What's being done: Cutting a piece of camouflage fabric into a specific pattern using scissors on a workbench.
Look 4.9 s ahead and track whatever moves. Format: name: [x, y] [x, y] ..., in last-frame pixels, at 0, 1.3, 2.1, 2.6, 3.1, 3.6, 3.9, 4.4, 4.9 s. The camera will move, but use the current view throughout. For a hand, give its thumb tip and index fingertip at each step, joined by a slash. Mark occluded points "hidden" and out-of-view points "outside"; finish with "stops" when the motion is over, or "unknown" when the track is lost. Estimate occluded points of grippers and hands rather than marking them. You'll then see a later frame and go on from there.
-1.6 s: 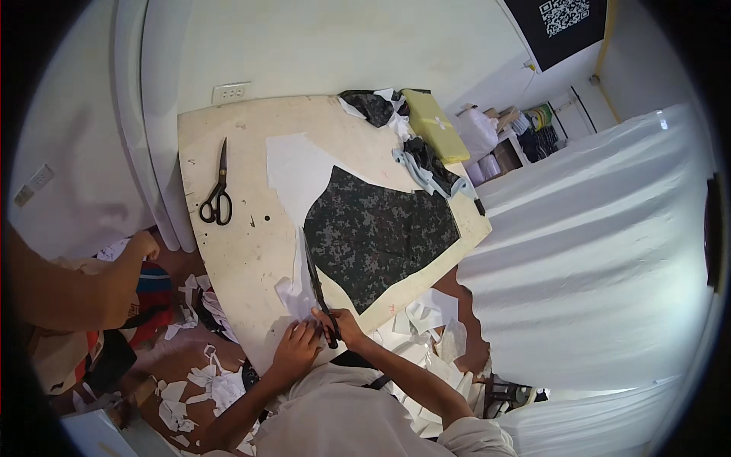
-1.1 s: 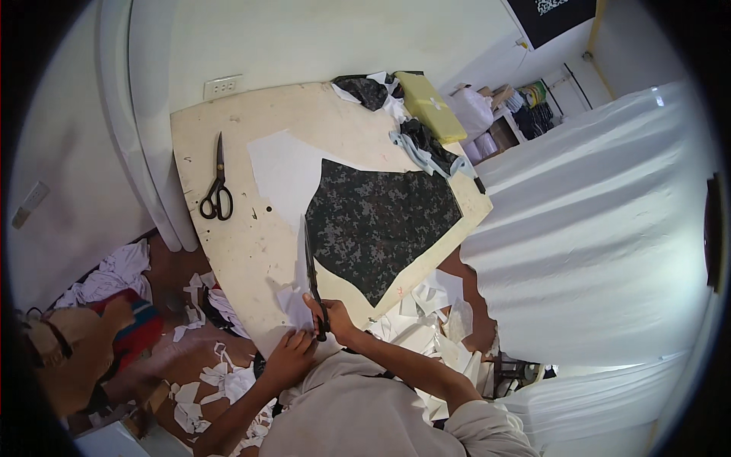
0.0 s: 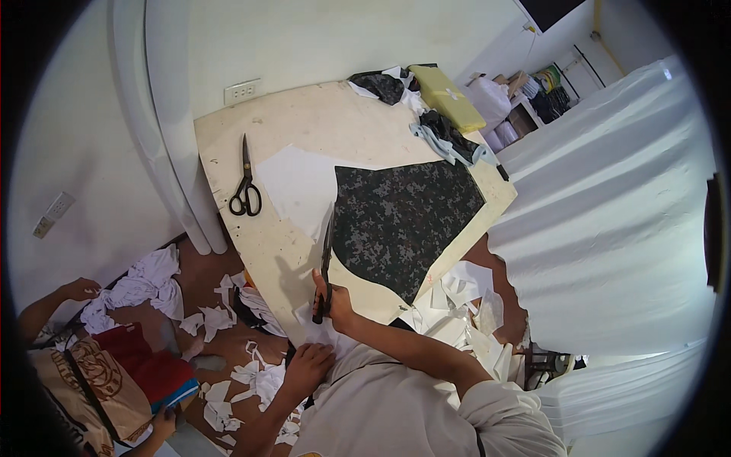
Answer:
black tailor's scissors with brass pivot: [326, 265] [335, 250] [344, 238] [336, 214] [399, 227] [450, 211] [460, 226] [450, 252] [454, 292]
camouflage fabric sleeve piece: [400, 223] [400, 223] [400, 223] [400, 223] [400, 223] [421, 228] [397, 229] [366, 161] [381, 175]
large white fabric offcut: [302, 200] [302, 211] [302, 207] [299, 206] [293, 322] hidden hidden hidden hidden
left hand: [327, 368]/[333, 357] [328, 370]/[334, 358] [328, 369]/[333, 359] [327, 369]/[329, 357] [325, 365]/[318, 345] [439, 276]/[432, 261] [413, 199]/[408, 174] [416, 220]/[412, 196] [409, 258]/[405, 240]
right hand: [315, 270]/[319, 295] [332, 254]/[335, 277] [334, 242]/[349, 260] [327, 221]/[337, 241] [396, 254]/[403, 259] [446, 233]/[451, 235] [458, 247]/[461, 243] [466, 283]/[461, 275] [472, 315]/[474, 318]

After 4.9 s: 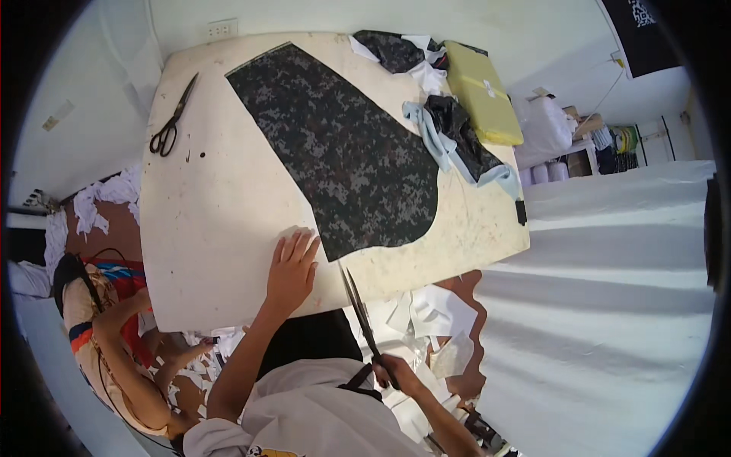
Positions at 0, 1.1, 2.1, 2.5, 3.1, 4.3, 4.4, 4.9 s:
black tailor's scissors with brass pivot: [367, 329] [348, 303] [339, 288] [340, 277] [346, 253] [339, 229] [347, 236] [405, 231]
camouflage fabric sleeve piece: [343, 154] [343, 154] [343, 154] [343, 154] [343, 154] [343, 154] [343, 154] [373, 112]
left hand: [312, 263]/[315, 239] [311, 275]/[317, 260] [313, 278]/[319, 268] [315, 280]/[319, 269] [314, 282]/[320, 270] [257, 304]/[244, 291] [232, 306]/[206, 297] [370, 111]/[368, 105]
right hand: [370, 367]/[375, 372] [345, 336]/[357, 347] [332, 316]/[343, 327] [335, 303]/[347, 316] [349, 282]/[368, 292] [349, 261]/[369, 263] [357, 269]/[377, 265] [394, 259]/[403, 270]

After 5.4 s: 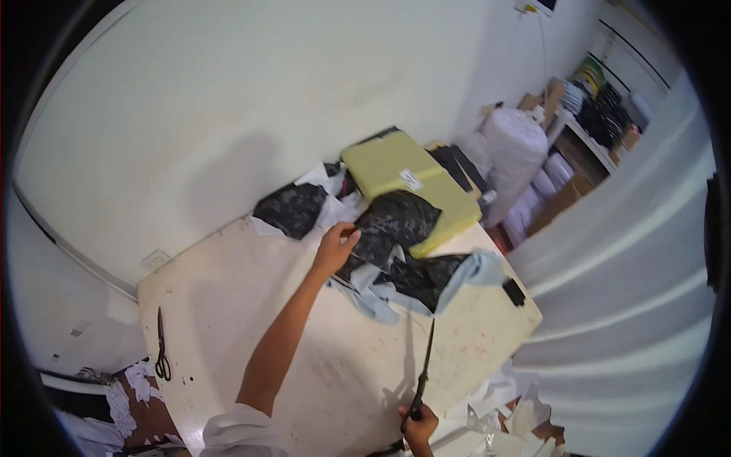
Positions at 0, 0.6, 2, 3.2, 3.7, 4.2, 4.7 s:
black tailor's scissors with brass pivot: [421, 380] [386, 361] [365, 388] stops
camouflage fabric piece with white border: [292, 208] [241, 313] outside [234, 447] [236, 454] [221, 418] [268, 419]
left hand: [355, 237]/[351, 227] [254, 343]/[253, 343] outside [155, 434]/[146, 426] outside [153, 451]/[141, 442] outside
right hand: [398, 408]/[412, 417] [387, 396]/[398, 393] outside [295, 379]/[291, 372] [269, 440]/[256, 430] [250, 351]/[244, 344] [359, 395]/[355, 393]

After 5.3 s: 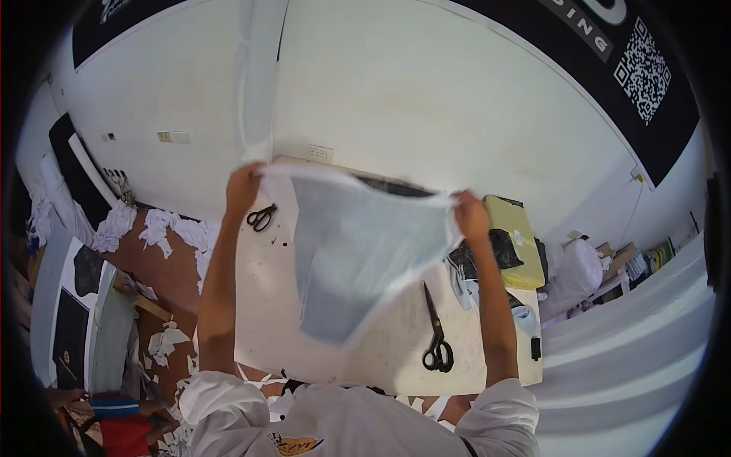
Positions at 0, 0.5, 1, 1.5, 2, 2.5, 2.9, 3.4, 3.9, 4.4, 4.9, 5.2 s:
black tailor's scissors with brass pivot: [436, 329] [436, 329] [438, 336] [439, 379] [383, 425] [362, 404] [365, 402] [367, 389] [366, 373] [368, 362] [371, 348] [369, 341]
camouflage fabric piece with white border: [360, 251] [372, 254] [348, 278] [353, 276] [384, 282] stops
left hand: [256, 177]/[260, 166] [249, 304]/[253, 291] [302, 362]/[299, 338] [402, 337]/[410, 320] [381, 348]/[390, 333] [335, 379]/[345, 362] [334, 380]/[344, 368] [335, 381]/[345, 372] [333, 386]/[345, 375] stops
right hand: [456, 206]/[455, 198] [471, 305]/[468, 292] [427, 368]/[441, 354] [431, 408]/[437, 407] [384, 453]/outside [354, 429]/[361, 436] [357, 427]/[366, 436] [361, 412]/[369, 422] [362, 396]/[370, 408] [364, 383]/[376, 395] [372, 370]/[388, 377] [372, 362]/[387, 368]

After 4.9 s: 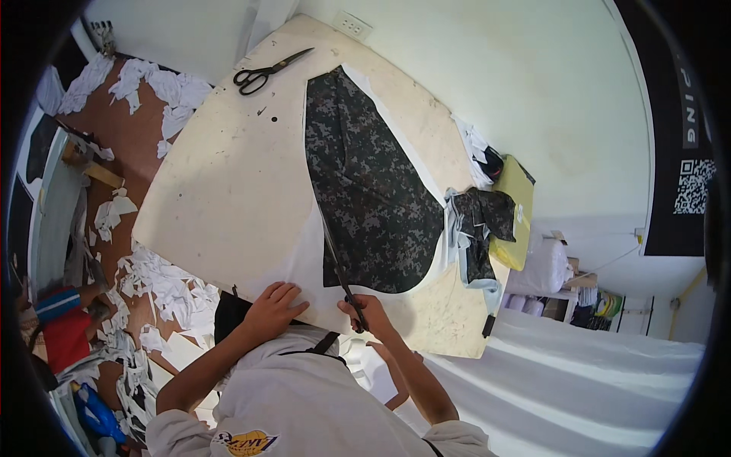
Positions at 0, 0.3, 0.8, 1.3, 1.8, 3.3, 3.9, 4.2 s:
black tailor's scissors with brass pivot: [342, 278] [342, 268] [340, 268] [370, 272] [355, 340] [344, 320] [401, 296] [412, 278]
camouflage fabric piece with white border: [368, 194] [368, 194] [368, 194] [368, 194] [368, 194] [368, 194] [365, 225] [363, 222]
triangular white fabric scrap: [304, 263] [304, 263] [264, 261] [230, 240] [233, 259] [201, 261] hidden hidden
left hand: [291, 316]/[305, 304] [292, 316]/[306, 305] [256, 299]/[258, 289] [286, 267]/[288, 240] [287, 293]/[289, 285] [240, 276]/[242, 269] [312, 115]/[306, 103] [335, 125]/[331, 114]
right hand: [336, 303]/[350, 315] [337, 293]/[352, 304] [336, 302]/[352, 315] [370, 302]/[386, 294] [358, 370]/[360, 371] [337, 346]/[349, 355] [381, 322]/[397, 321] [398, 310]/[412, 302]

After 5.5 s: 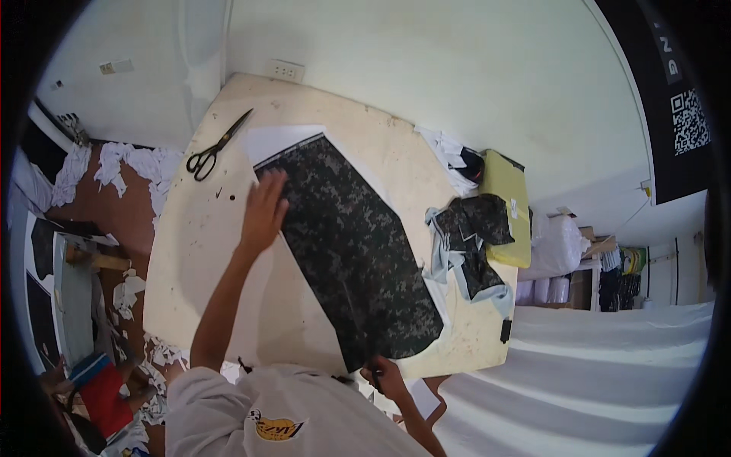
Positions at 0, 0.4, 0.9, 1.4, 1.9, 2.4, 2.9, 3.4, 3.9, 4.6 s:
black tailor's scissors with brass pivot: [369, 340] [341, 337] [334, 320] [336, 324] [343, 327] [340, 323] [337, 316] [331, 304] [320, 288] [310, 272]
left hand: [282, 202]/[281, 177] [283, 260]/[291, 243] [284, 260]/[291, 243] [284, 261]/[290, 243] [288, 287]/[298, 268] [290, 290]/[294, 272] [290, 289]/[294, 273] [291, 290]/[295, 276] stops
right hand: [357, 373]/[368, 367] [349, 360]/[357, 370] [335, 341]/[353, 350] [336, 346]/[354, 355] [345, 349]/[364, 358] [343, 345]/[356, 353] [336, 337]/[350, 344] [328, 326]/[343, 334] [320, 310]/[335, 319] [308, 290]/[322, 300]

